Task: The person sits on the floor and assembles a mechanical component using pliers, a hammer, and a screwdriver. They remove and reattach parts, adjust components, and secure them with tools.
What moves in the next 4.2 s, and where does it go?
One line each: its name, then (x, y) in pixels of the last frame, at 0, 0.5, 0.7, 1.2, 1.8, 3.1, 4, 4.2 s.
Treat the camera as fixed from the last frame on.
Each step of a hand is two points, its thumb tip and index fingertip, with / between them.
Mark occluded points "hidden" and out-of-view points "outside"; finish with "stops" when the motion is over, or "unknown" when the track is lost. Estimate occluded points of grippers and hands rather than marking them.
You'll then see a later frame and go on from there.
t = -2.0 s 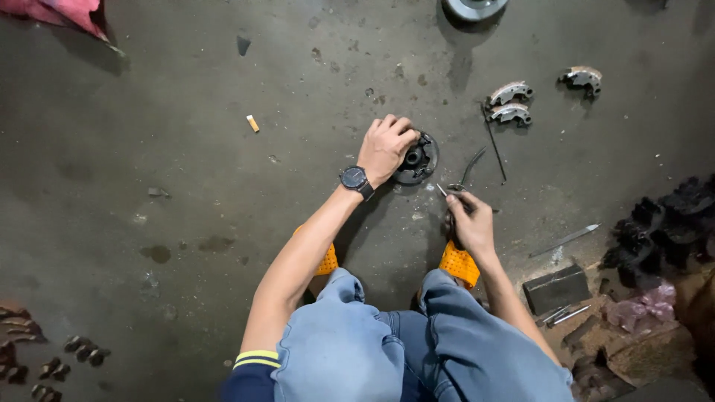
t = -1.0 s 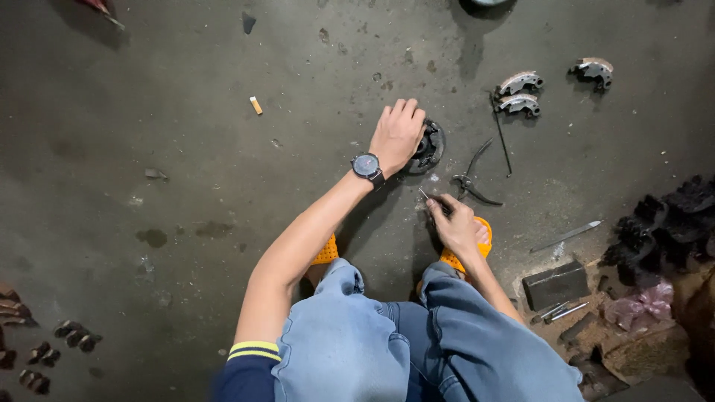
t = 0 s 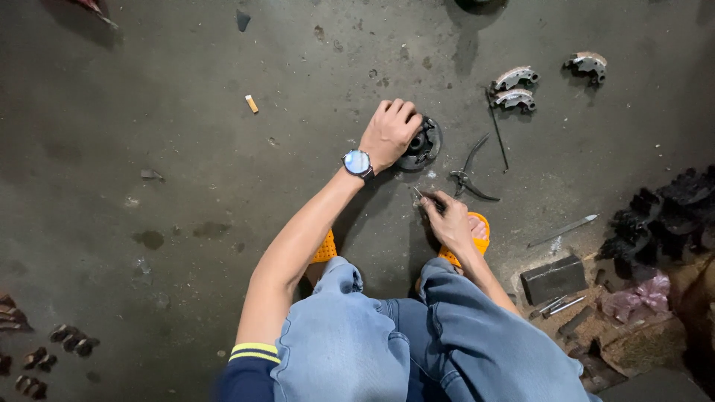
screwdriver with fat black handle: (430, 200) (429, 200) (430, 201) (449, 193) (450, 187) (432, 176) (425, 167) (428, 172)
left hand: (423, 123)/(415, 122) (423, 124)/(423, 123) (415, 127)/(414, 127) (376, 137)/(377, 125) (402, 176)/(429, 117) (397, 155)/(406, 110) (393, 159)/(405, 115) (393, 160)/(403, 130)
right hand: (422, 200)/(424, 201) (422, 201)/(425, 202) (423, 200)/(428, 201) (430, 193)/(434, 177) (439, 184)/(437, 175) (419, 171)/(407, 154) (412, 157)/(411, 154) (413, 160)/(415, 155)

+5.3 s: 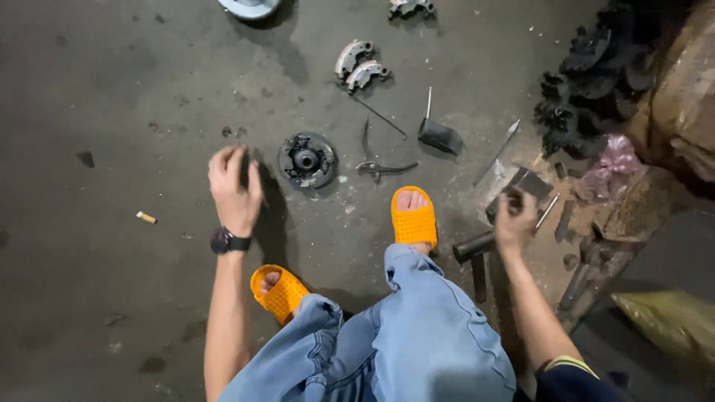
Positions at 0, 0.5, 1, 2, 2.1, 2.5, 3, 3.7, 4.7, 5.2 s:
round black clutch base plate with hub: (307, 160) (307, 160) (304, 165) (278, 183) (277, 181) (278, 183) (272, 185) (259, 197) (274, 176) (273, 179)
dark ring of worn clutch shoes: (307, 160) (307, 160) (306, 164) (279, 174) (278, 173) (282, 173) (277, 173) (218, 140) stops
dark metal hammer: (477, 255) (446, 258) (382, 209) (287, 193) (297, 189) (293, 193) (295, 193) (386, 163) (450, 68) (450, 68)
left hand: (250, 162)/(243, 148) (318, 191)/(265, 150) (320, 187)/(271, 153) (304, 200)/(243, 171) (305, 200)/(244, 171) (305, 200)/(246, 171) (303, 199)/(243, 172) (240, 170)/(169, 149) (288, 185)/(273, 175) (285, 183)/(275, 175)
right hand: (503, 196)/(512, 193) (458, 317)/(486, 297) (383, 222)/(384, 202) (303, 207)/(287, 184) (312, 207)/(298, 185) (310, 208)/(296, 187) (308, 208)/(292, 185) (385, 169)/(384, 166) (304, 192)/(304, 190) (302, 195)/(301, 190)

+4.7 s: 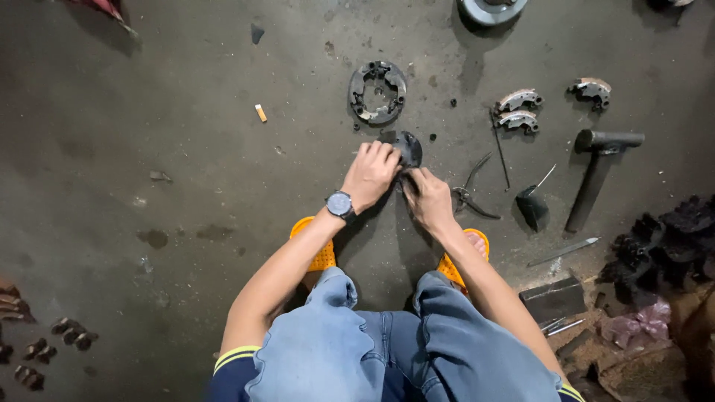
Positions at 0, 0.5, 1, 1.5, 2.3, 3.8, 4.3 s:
small black rubber damper: (452, 103) (452, 103) (452, 103) (452, 103) (452, 103) (453, 104) (422, 145)
right hand: (407, 181)/(409, 180) (407, 183)/(410, 178) (405, 176)/(413, 178) (411, 168)/(423, 161) (429, 146)/(437, 143) (452, 112)/(460, 102) (423, 158)/(429, 148)

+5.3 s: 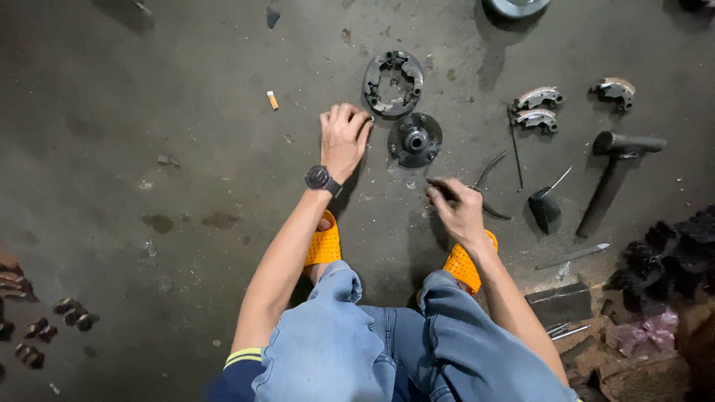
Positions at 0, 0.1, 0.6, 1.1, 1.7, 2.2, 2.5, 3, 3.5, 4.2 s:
curved silver clutch shoe: (535, 118) (535, 118) (535, 118) (535, 118) (535, 118) (499, 156) (441, 204) (439, 172) (430, 173) hidden
small black rubber damper: (370, 118) (382, 133) (417, 182) (435, 132) hidden hidden hidden hidden hidden hidden
left hand: (371, 125)/(369, 120) (381, 134)/(382, 134) (415, 180)/(416, 177) (415, 150)/(415, 131) (420, 149)/(418, 135) (444, 176)/(444, 166) (432, 205)/(430, 198) (419, 151)/(422, 132) (420, 150)/(419, 133) (409, 155)/(431, 137)
right hand: (430, 189)/(428, 181) (429, 181)/(427, 173) (419, 190)/(419, 181) (436, 141)/(435, 132) (480, 137)/(481, 121) (493, 165)/(500, 152) (443, 215)/(446, 199) (435, 180)/(444, 154) (422, 175)/(440, 155) (530, 109)/(541, 89)

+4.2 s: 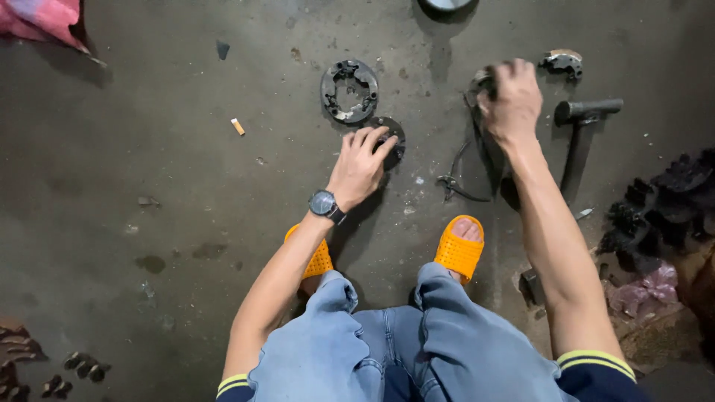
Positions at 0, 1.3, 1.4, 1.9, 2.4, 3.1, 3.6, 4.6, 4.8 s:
round black clutch base plate with hub: (384, 142) (382, 140) (383, 140) (383, 142) (374, 154) (368, 153) (370, 154) (368, 160) (367, 161)
curved silver clutch shoe: (487, 80) (390, 171) (391, 172) (364, 189) stops
curved silver clutch shoe: (562, 60) (562, 60) (562, 60) (562, 60) (555, 54) (412, 189) (399, 167) (389, 142) (378, 144)
left hand: (375, 158)/(392, 137) (385, 152)/(380, 135) (385, 152)/(379, 135) (385, 153)/(384, 138) (387, 172)/(390, 152) (386, 183)/(387, 167) (378, 167)/(370, 157) (372, 169)/(365, 156) (371, 171)/(365, 158)
right hand: (483, 95)/(488, 74) (394, 176)/(402, 150) (397, 182)/(406, 153) (421, 175)/(430, 156) (548, 68)/(562, 60) (404, 198)/(405, 177) (398, 178)/(397, 156) (390, 154)/(382, 128) (382, 155)/(367, 136)

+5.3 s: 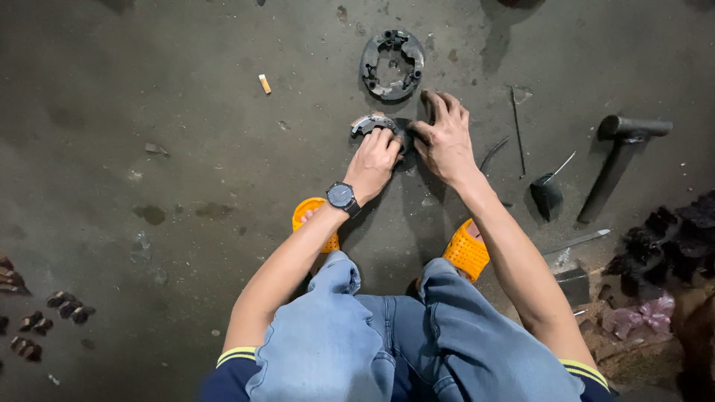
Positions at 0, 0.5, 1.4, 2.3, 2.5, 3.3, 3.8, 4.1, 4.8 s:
round black clutch base plate with hub: (399, 143) (400, 145) (406, 143) (410, 140) (412, 140) (413, 150) (411, 150) (413, 150) (433, 193)
curved silver clutch shoe: (371, 123) (371, 123) (388, 124) hidden hidden (403, 127) (401, 127) (402, 126) (434, 166)
curved silver clutch shoe: (403, 175) (403, 175) (403, 175) (403, 175) (403, 175) (417, 174) (415, 175) (414, 174) (441, 212)
curved silver clutch shoe: (417, 130) (415, 132) (429, 143) (431, 130) (430, 121) (435, 148) (432, 152) (437, 146) (451, 191)
left hand: (401, 155)/(398, 140) (401, 152)/(401, 138) (398, 156)/(402, 115) (405, 153)/(399, 114) (409, 157)/(389, 127) (408, 178)/(403, 126) (407, 176)/(403, 124) (408, 178)/(403, 124) (445, 235)/(432, 151)
right hand: (418, 139)/(413, 128) (440, 140)/(438, 96) (473, 143)/(484, 126) (429, 119)/(436, 117) (433, 110)/(437, 109) (435, 155)/(439, 144) (433, 183)/(440, 140) (460, 148)/(469, 137) (457, 198)/(453, 183)

